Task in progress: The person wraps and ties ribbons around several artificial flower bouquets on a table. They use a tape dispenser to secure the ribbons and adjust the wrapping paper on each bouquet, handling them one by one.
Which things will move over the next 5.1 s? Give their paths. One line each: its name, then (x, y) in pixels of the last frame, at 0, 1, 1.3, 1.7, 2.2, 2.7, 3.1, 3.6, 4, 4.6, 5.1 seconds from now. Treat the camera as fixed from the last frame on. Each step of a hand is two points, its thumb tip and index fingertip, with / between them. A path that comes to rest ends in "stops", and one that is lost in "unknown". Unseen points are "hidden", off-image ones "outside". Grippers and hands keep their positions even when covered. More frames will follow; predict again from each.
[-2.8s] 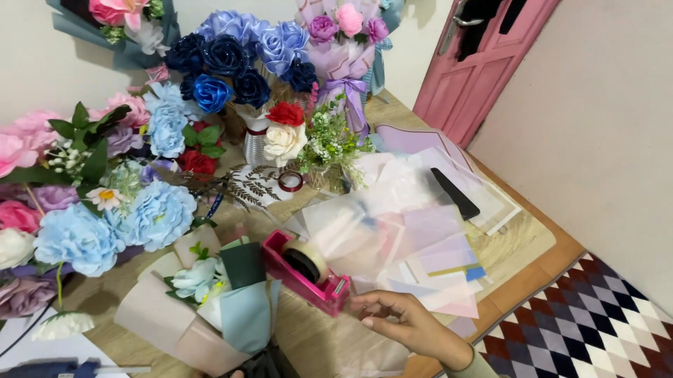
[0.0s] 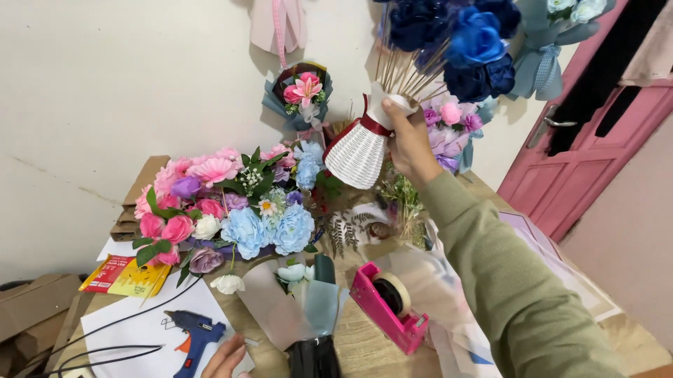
white vase of blue satin roses: (389, 105) (453, 233) (422, 221) (418, 231) (407, 227) (407, 224) (396, 229) (409, 235) (410, 240) (404, 237) (414, 243)
dark red ribbon: (374, 125) (444, 274) (421, 257) (417, 263) (410, 261) (406, 257) (403, 260) (412, 272) (409, 271) (411, 269) (403, 296)
right hand: (386, 102)/(388, 96) (494, 249)/(415, 223) (468, 236)/(466, 221) (448, 255)/(450, 254) (512, 271)/(500, 252) (437, 256)/(436, 254) (446, 252)/(441, 255) (448, 276)/(453, 260) (452, 265)/(454, 261) (436, 298)/(444, 276) (463, 354)/(442, 327)

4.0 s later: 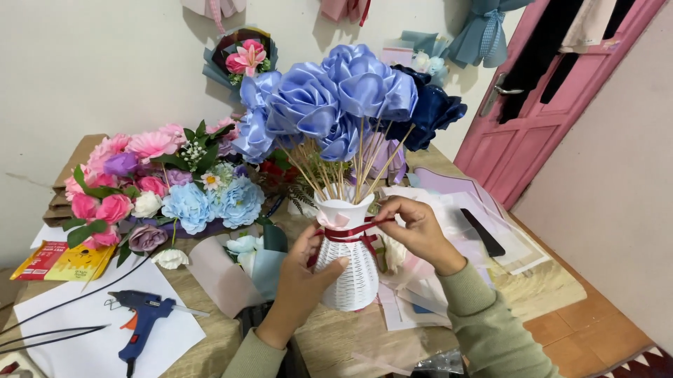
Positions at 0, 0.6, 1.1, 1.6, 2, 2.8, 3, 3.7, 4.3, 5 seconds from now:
white vase of blue satin roses: (343, 202) (337, 199) (345, 204) (353, 210) (397, 211) (428, 197) (423, 176) (454, 160) (474, 178) (494, 187)
dark red ribbon: (350, 233) (352, 231) (344, 257) (350, 259) (376, 273) (398, 288) (392, 269) (374, 301) (401, 306) (401, 306)
jar of green sprigs with a red flower: (313, 178) (313, 178) (313, 178) (313, 178) (313, 178) (313, 178) (313, 178) (313, 178) (329, 170) (338, 159)
left hand: (346, 258)/(317, 222) (341, 255)/(316, 221) (344, 263)/(311, 218) (349, 268)/(328, 231) (360, 276)/(356, 254) (398, 298)/(374, 247) (372, 278)/(372, 242) (295, 286)/(303, 280) (370, 188)/(352, 188) (351, 185)/(323, 184)
right hand: (379, 221)/(379, 217) (360, 251)/(368, 231) (373, 295)/(360, 276) (376, 227)/(381, 177) (393, 232)/(402, 183) (421, 213)/(444, 162) (413, 190)/(442, 142) (445, 176)/(455, 151) (463, 197)/(496, 160) (486, 201)/(494, 180)

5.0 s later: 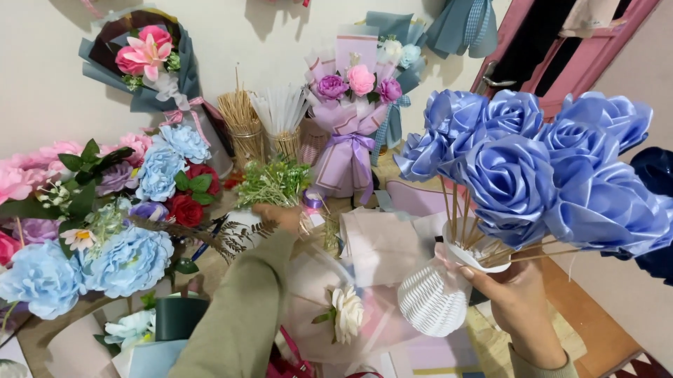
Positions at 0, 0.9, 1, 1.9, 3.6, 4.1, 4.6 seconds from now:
white vase of blue satin roses: (473, 247) (475, 251) (478, 251) (480, 259) (226, 134) (235, 162) (246, 160)
jar of green sprigs with a red flower: (276, 187) (315, 159) (324, 157) (341, 177) (336, 181) stops
left hand: (301, 213)/(266, 212) (327, 197)/(288, 190) (338, 192)/(304, 185) (336, 218)/(339, 225) unknown
right hand: (462, 269)/(474, 232) (462, 272)/(474, 234) (466, 274)/(474, 239) (469, 285)/(474, 256) (207, 153)/(241, 124) (214, 177)/(235, 152) (250, 197)/(255, 176)

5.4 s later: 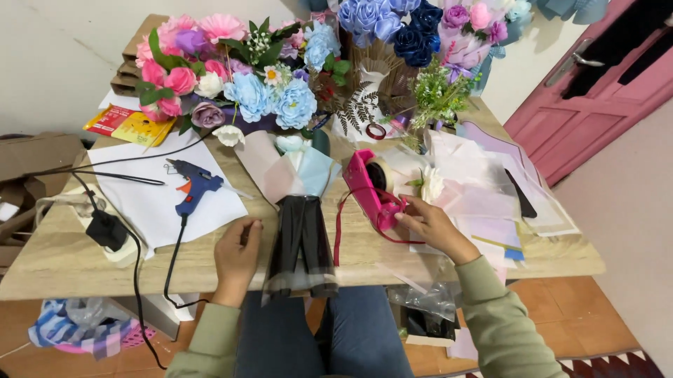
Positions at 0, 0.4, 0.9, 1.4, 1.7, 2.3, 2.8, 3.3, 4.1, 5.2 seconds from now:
dark red ribbon: (379, 200) (382, 197) (388, 270) (383, 298) (331, 327) (340, 265) (327, 243) (282, 262) (269, 227) (283, 210)
small bouquet wrapped in pink, blue and black paper: (300, 208) (300, 208) (300, 208) (300, 208) (300, 208) (300, 208) (300, 208) (310, 221) (308, 188) (308, 188)
left hand: (255, 225)/(261, 223) (243, 221)/(244, 212) (345, 255)/(360, 223) (300, 337)/(309, 336) (268, 331)/(267, 347) (249, 253)/(245, 261) (265, 218)/(264, 223) (270, 222)/(271, 231) (219, 182)/(229, 189) (255, 157)/(254, 144)
right hand: (397, 216)/(395, 199) (420, 199)/(416, 193) (396, 251)/(385, 250) (367, 275)/(367, 274) (341, 298)/(343, 300) (331, 256)/(327, 247) (318, 231)/(312, 224) (326, 244)/(333, 256) (344, 200)/(337, 196) (358, 155)/(350, 152)

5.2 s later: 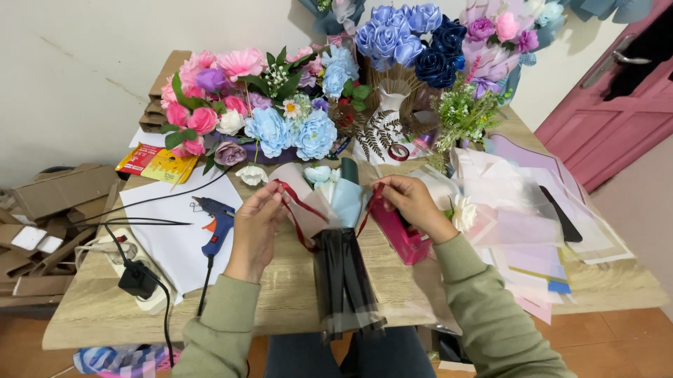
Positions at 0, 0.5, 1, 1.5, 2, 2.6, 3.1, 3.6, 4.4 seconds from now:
dark red ribbon: (307, 236) (316, 217) (340, 190) (339, 200) (319, 209) (340, 201) (332, 217) (318, 225) (326, 220)
small bouquet wrapped in pink, blue and black paper: (336, 239) (336, 239) (336, 239) (336, 239) (336, 239) (336, 239) (336, 239) (323, 235) (323, 231)
left hand: (277, 197)/(276, 183) (324, 180)/(325, 162) (334, 195)/(338, 184) (328, 180)/(336, 186) (327, 179)/(330, 176) (343, 210)/(332, 205) (303, 209)/(297, 213) (268, 241)/(271, 244) (308, 224)/(310, 225)
right hand: (382, 188)/(373, 185) (352, 190)/(349, 186) (325, 188)/(327, 182) (337, 190)/(340, 185) (329, 195)/(330, 194) (344, 194)/(342, 199) (359, 208)/(356, 206) (361, 217)/(361, 216) (345, 218)/(342, 218)

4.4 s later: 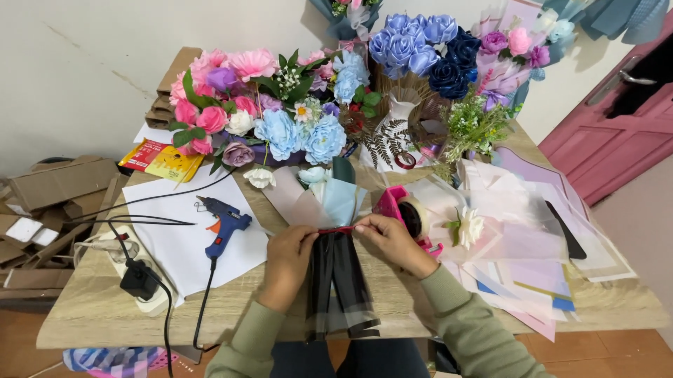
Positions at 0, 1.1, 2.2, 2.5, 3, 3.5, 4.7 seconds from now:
dark red ribbon: (334, 229) (338, 232) (320, 229) (325, 231) (333, 230) (338, 229) (301, 210)
left hand: (315, 232)/(317, 233) (324, 219)/(324, 228) (288, 220)/(298, 229) (295, 229)/(292, 232) (316, 232)/(312, 237) (316, 210)/(324, 217) (311, 216)/(315, 214)
right hand: (353, 228)/(351, 227) (354, 237)/(351, 240) (346, 211)/(341, 213) (350, 214)/(344, 215) (354, 215)/(349, 215) (352, 221)/(348, 222) (307, 202)/(303, 196)

